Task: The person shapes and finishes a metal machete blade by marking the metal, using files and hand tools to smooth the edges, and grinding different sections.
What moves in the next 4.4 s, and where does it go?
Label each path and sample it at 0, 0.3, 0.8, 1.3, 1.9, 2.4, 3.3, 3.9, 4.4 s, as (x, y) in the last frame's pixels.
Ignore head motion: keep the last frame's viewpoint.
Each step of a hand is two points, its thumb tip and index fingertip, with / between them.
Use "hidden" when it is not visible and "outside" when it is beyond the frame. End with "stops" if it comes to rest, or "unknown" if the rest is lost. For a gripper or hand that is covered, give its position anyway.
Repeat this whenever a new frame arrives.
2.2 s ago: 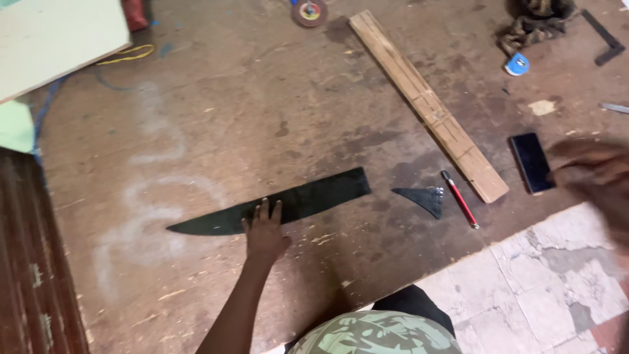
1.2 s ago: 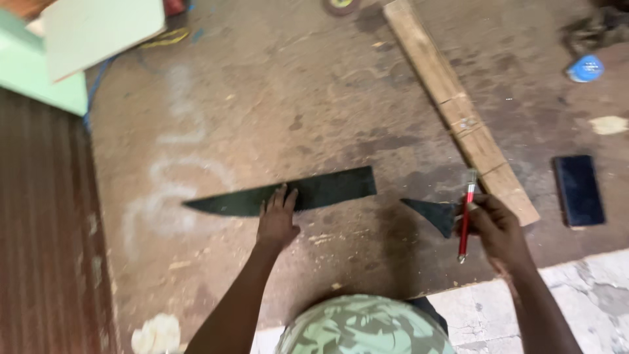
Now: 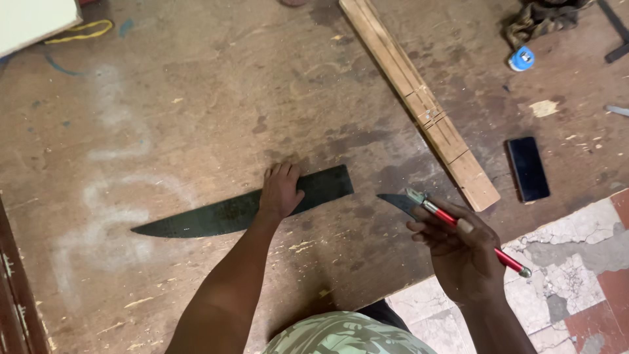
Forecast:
red pen-shaped scoring tool: (469, 233) (426, 219) (353, 198) (350, 196) (348, 192) (354, 204) (356, 187) (349, 189) (344, 187)
left hand: (300, 193)/(299, 174) (304, 196)/(300, 178) (308, 200)/(303, 178) (312, 202)/(305, 177) (311, 200)/(306, 176) (310, 198)/(305, 174) stops
right hand: (465, 222)/(435, 201) (409, 210)/(400, 199) (343, 196)/(338, 185) (340, 190)/(338, 178) (336, 186)/(334, 175) (341, 200)/(343, 198) (341, 178)/(339, 171) (334, 180)/(335, 172) (334, 187)/(336, 183)

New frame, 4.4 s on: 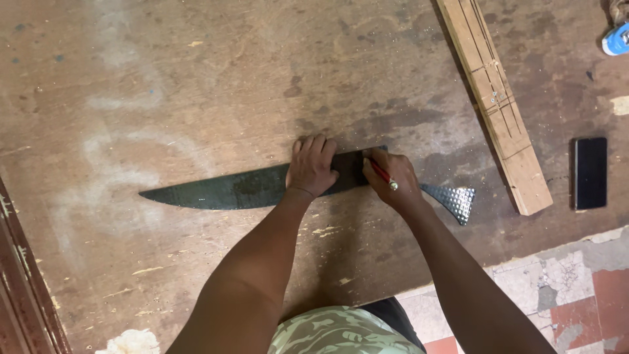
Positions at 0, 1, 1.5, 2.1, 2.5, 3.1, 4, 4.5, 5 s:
red pen-shaped scoring tool: (380, 171) (371, 186) (354, 181) (360, 199) (374, 200) (329, 183) (333, 227) (323, 197) (305, 186)
left hand: (334, 171)/(333, 147) (312, 168)/(310, 147) (313, 167)/(308, 149) (317, 160)/(313, 143) (302, 164)/(302, 148) (298, 172)/(292, 156) (297, 169)/(293, 154) (267, 171)/(262, 158) (269, 174)/(262, 159)
right hand: (366, 168)/(368, 162) (356, 175)/(353, 166) (341, 173)/(342, 161) (344, 188)/(348, 181) (354, 188)/(355, 181) (313, 173)/(317, 163) (320, 207)/(324, 200) (304, 186)/(307, 180) (287, 178)/(293, 171)

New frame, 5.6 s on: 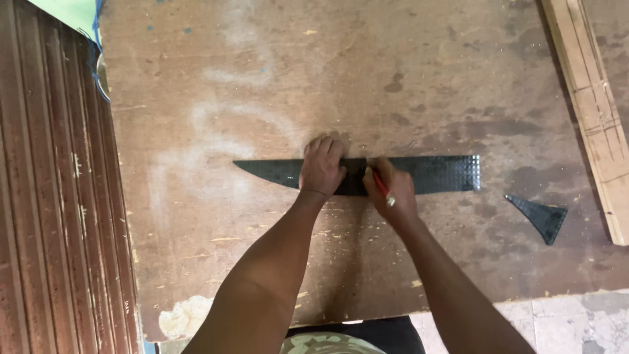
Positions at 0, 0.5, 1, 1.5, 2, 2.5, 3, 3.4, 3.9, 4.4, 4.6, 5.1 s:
long dark blade-shaped sheet: (360, 176) (360, 176) (360, 176) (360, 176) (360, 176) (360, 176) (357, 185) (413, 151) (389, 161) (398, 161) (402, 166) (395, 164)
red pen-shaped scoring tool: (379, 182) (387, 185) (383, 180) (421, 221) (478, 291) (515, 233) (504, 184) (469, 166) (476, 169) (471, 178) (465, 181) (462, 180)
left hand: (341, 167)/(341, 150) (341, 166)/(340, 153) (342, 166)/(341, 150) (341, 162)/(340, 144) (400, 195)/(405, 150) (377, 184)/(384, 145) (382, 172)/(376, 168) (408, 114)/(408, 116) (419, 118)/(417, 121) (429, 123)/(426, 124) (431, 128)/(427, 129) (427, 128)/(422, 129)
right hand: (369, 170)/(373, 164) (373, 173)/(375, 167) (370, 176)/(376, 173) (398, 211)/(396, 206) (471, 283)/(466, 279) (504, 246)/(503, 247) (505, 202)/(500, 195) (478, 182)/(467, 175) (481, 181)/(470, 173) (476, 185)/(459, 183) (468, 191)/(457, 187) (466, 192)/(452, 180)

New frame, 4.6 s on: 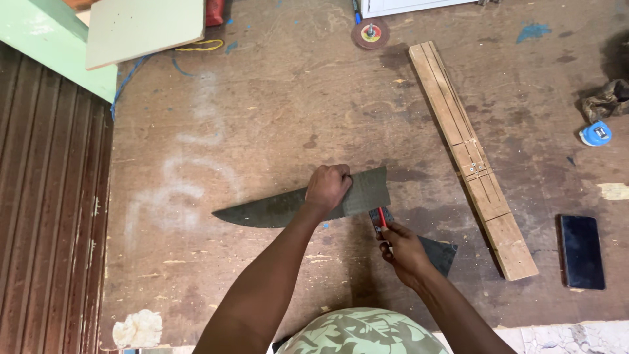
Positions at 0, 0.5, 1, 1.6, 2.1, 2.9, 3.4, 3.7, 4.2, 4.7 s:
long dark blade-shaped sheet: (306, 204) (300, 202) (304, 196) (305, 171) (307, 158) (296, 173) stops
red pen-shaped scoring tool: (383, 221) (378, 220) (373, 217) (373, 192) (377, 178) (441, 223) (399, 184) (367, 174) (286, 125) (280, 124)
left hand: (347, 176)/(346, 177) (344, 176)/(342, 177) (345, 169)/(342, 170) (350, 146)/(347, 147) (352, 136)/(351, 137) (338, 198)/(340, 196) (293, 195)/(295, 170) (271, 191)/(269, 158) (275, 170)/(279, 150) (276, 164)/(278, 151)
right hand: (385, 230)/(378, 227) (380, 230)/(371, 220) (377, 227)/(366, 220) (376, 204)/(365, 195) (379, 189)/(369, 179) (425, 225)/(421, 220) (402, 181)/(382, 179) (356, 167)/(348, 166) (279, 127)/(279, 129) (272, 128)/(275, 127)

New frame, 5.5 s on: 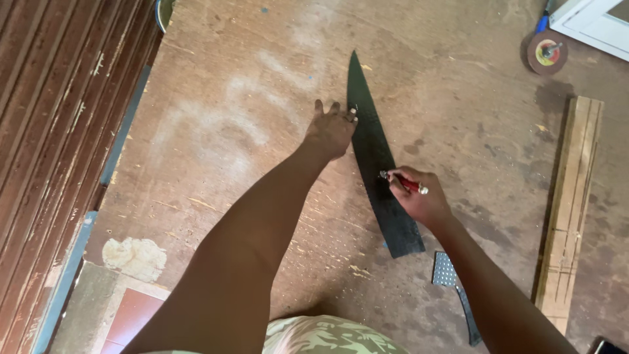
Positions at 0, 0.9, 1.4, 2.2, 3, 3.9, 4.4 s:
long dark blade-shaped sheet: (376, 160) (376, 160) (373, 163) (367, 162) (347, 164) (342, 166) (340, 166)
red pen-shaped scoring tool: (405, 183) (448, 256) (412, 228) (442, 226) (387, 206) (379, 198) (381, 216)
left hand: (340, 143)/(352, 119) (348, 158)/(353, 125) (374, 219)/(365, 202) (360, 209)/(363, 212) (331, 205)/(334, 208) (325, 208)/(327, 210) (322, 209)/(324, 211)
right hand: (390, 184)/(389, 176) (432, 244)/(430, 233) (407, 222)/(410, 213) (440, 218)/(427, 213) (399, 201)/(390, 204) (388, 198)/(376, 201) (395, 211)/(383, 214)

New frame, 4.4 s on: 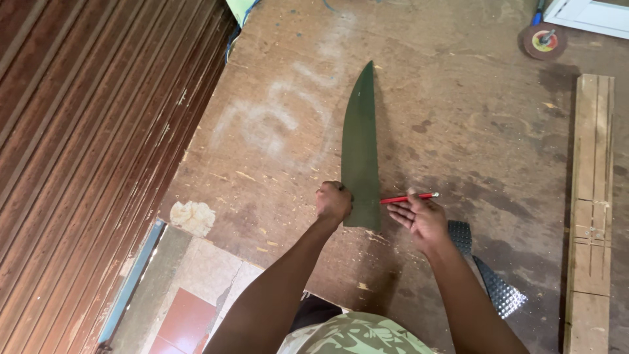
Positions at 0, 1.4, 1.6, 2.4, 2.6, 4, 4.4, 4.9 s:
long dark blade-shaped sheet: (360, 151) (355, 152) (355, 151) (355, 151) (354, 150) (357, 153) (357, 148) (328, 178)
red pen-shaped scoring tool: (400, 199) (393, 188) (393, 186) (389, 186) (389, 184) (389, 160) (392, 158) (440, 174)
left hand: (344, 191)/(347, 194) (338, 192)/(341, 196) (338, 190)/(341, 195) (338, 188)/(340, 192) (338, 190)/(341, 193) (338, 191)/(341, 196) (342, 181)/(343, 186) (323, 193)/(326, 199)
right hand: (412, 192)/(402, 197) (406, 184)/(399, 186) (404, 182)/(399, 184) (401, 179)/(399, 183) (402, 180)/(397, 183) (399, 157)/(395, 159) (403, 155)/(400, 155) (453, 171)/(454, 173)

